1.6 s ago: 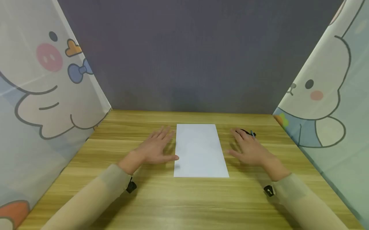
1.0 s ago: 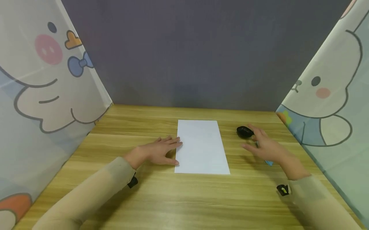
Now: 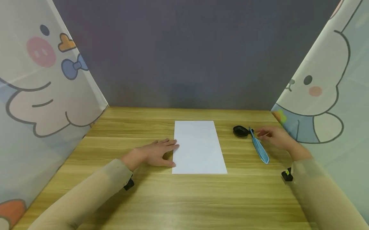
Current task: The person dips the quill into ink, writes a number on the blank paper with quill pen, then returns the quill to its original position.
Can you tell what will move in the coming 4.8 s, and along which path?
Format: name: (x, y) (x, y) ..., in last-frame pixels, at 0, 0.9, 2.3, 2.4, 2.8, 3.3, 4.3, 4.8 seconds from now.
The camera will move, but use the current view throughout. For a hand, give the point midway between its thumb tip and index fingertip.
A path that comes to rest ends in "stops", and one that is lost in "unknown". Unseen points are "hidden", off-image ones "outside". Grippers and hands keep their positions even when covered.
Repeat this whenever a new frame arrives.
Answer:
blue feather quill pen: (258, 146) (259, 146) (267, 122) (267, 122) (264, 120) stops
right hand: (260, 136) (256, 139) (257, 127) (257, 126) (254, 124) stops

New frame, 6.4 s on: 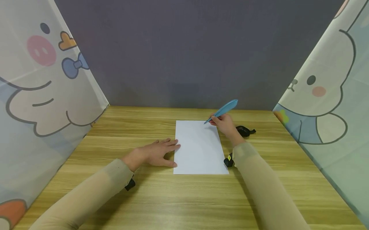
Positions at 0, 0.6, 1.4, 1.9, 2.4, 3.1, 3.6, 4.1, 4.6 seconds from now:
blue feather quill pen: (221, 111) (217, 112) (217, 112) (217, 112) (217, 112) (217, 112) (216, 112) (214, 112) (211, 113)
right hand: (212, 116) (209, 116) (209, 117) (209, 116) (209, 116) (209, 117) (208, 117) (206, 118) (203, 119)

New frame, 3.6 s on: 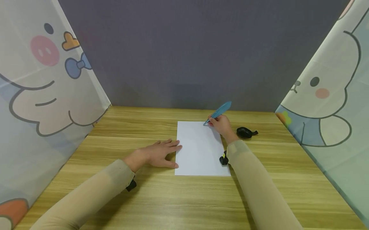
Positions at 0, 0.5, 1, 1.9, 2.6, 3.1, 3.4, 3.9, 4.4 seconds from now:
blue feather quill pen: (218, 113) (216, 113) (213, 114) (208, 115) (205, 117) (202, 118) (200, 119) (199, 121) (197, 123)
right hand: (210, 118) (208, 118) (205, 120) (199, 122) (196, 124) (193, 128) (192, 129) (190, 131) (188, 133)

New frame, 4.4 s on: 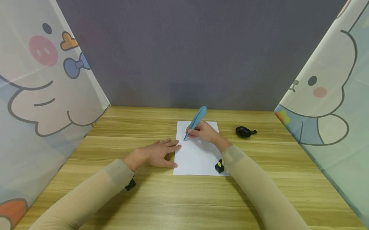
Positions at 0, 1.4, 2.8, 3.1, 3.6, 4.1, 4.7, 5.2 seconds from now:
blue feather quill pen: (196, 122) (195, 130) (206, 139) (208, 140) (213, 141) (220, 139) (226, 137) (230, 134)
right hand: (187, 132) (186, 143) (197, 154) (200, 155) (206, 155) (213, 154) (220, 151) (224, 146)

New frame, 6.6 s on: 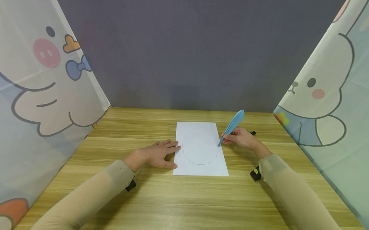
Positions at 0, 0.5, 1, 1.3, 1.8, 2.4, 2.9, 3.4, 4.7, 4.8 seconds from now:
blue feather quill pen: (231, 127) (230, 125) (227, 123) (225, 121) (221, 120) (217, 119) (213, 119) (209, 118) (199, 120) (198, 120)
right hand: (225, 138) (223, 135) (220, 132) (218, 131) (213, 129) (209, 128) (205, 128) (201, 128) (190, 130) (190, 131)

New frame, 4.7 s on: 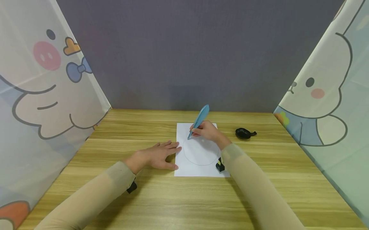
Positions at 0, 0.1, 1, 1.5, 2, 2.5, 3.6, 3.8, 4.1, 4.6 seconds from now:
blue feather quill pen: (199, 121) (198, 121) (196, 121) (200, 119) (217, 120) (232, 122) (237, 124) (237, 123) (234, 125) (233, 133)
right hand: (191, 131) (190, 131) (187, 133) (191, 130) (208, 129) (223, 132) (230, 130) stops

